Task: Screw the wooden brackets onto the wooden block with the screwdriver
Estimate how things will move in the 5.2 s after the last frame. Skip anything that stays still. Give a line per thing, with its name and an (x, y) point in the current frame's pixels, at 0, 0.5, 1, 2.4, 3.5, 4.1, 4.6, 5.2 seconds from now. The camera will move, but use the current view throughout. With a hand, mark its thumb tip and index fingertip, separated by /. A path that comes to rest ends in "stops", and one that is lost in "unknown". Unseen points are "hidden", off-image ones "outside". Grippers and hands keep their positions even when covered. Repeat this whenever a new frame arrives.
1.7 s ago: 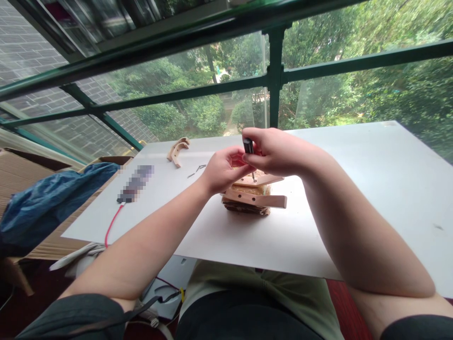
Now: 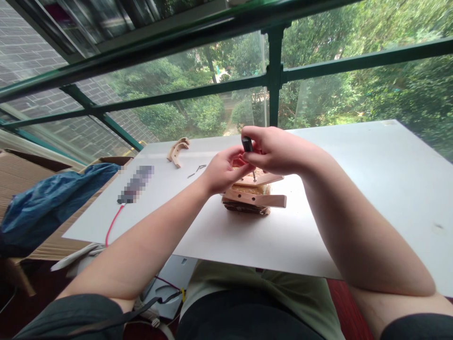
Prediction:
left hand: (257, 168)/(257, 157) (255, 167)/(256, 158) (259, 172)/(255, 164) (256, 174)/(255, 165) (255, 175)/(256, 173) (255, 176)/(254, 174) (253, 176)/(253, 176) (254, 179)/(254, 175)

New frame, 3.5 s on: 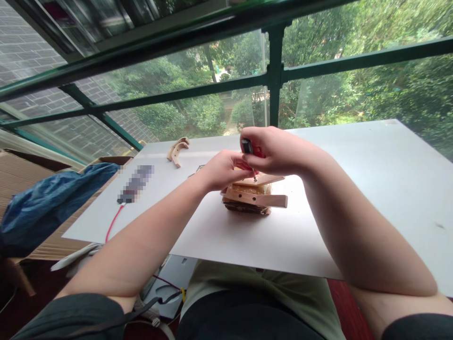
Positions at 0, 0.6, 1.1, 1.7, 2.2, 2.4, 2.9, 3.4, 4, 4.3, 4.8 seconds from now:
left hand: (256, 174)/(256, 173) (256, 175)/(255, 173) (254, 176)/(254, 176) (254, 179)/(255, 175) (253, 179)/(252, 175) (253, 179)/(252, 178) (255, 180)/(255, 176) (254, 179)/(252, 174) (255, 177)/(258, 169) (255, 176)/(255, 164) (255, 178)/(259, 165)
right hand: (249, 159)/(253, 155) (248, 159)/(256, 154) (248, 162)/(250, 155) (248, 162)/(257, 153) (248, 163)/(250, 159) (248, 164)/(256, 154) (250, 163)/(261, 153) (253, 166)/(244, 158) (254, 161)/(260, 156) (251, 160)/(255, 154) (257, 160)/(260, 153)

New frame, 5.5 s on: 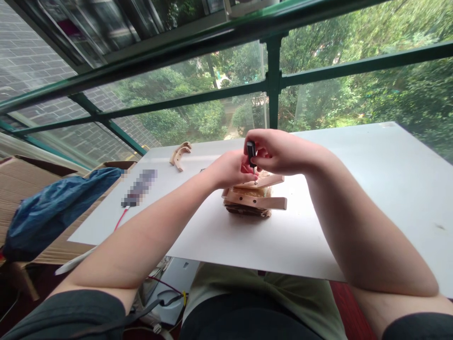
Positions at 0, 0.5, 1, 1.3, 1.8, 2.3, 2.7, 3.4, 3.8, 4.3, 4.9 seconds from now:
left hand: (256, 179)/(256, 170) (257, 179)/(257, 171) (257, 179)/(256, 174) (258, 180)/(255, 177) (255, 182)/(253, 179) (255, 182)/(247, 179) (254, 183)/(250, 179) (257, 183)/(255, 177) stops
right hand: (258, 162)/(252, 158) (254, 163)/(260, 154) (253, 161)/(262, 151) (253, 161)/(262, 152) (253, 160)/(258, 153) (257, 164)/(252, 158) (253, 163)/(258, 157) (251, 163)/(258, 155) (252, 164)/(251, 158) (253, 163)/(258, 157) (253, 166)/(248, 161)

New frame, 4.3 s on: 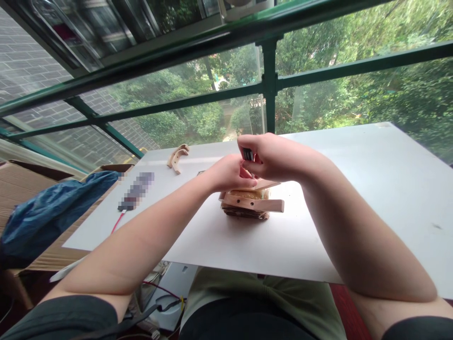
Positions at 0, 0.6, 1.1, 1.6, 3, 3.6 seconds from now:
right hand: (249, 166)/(255, 159) (250, 168)/(244, 164) (247, 167)/(255, 158) (249, 168)/(248, 165) (248, 167)/(253, 165) (248, 167)/(249, 168)

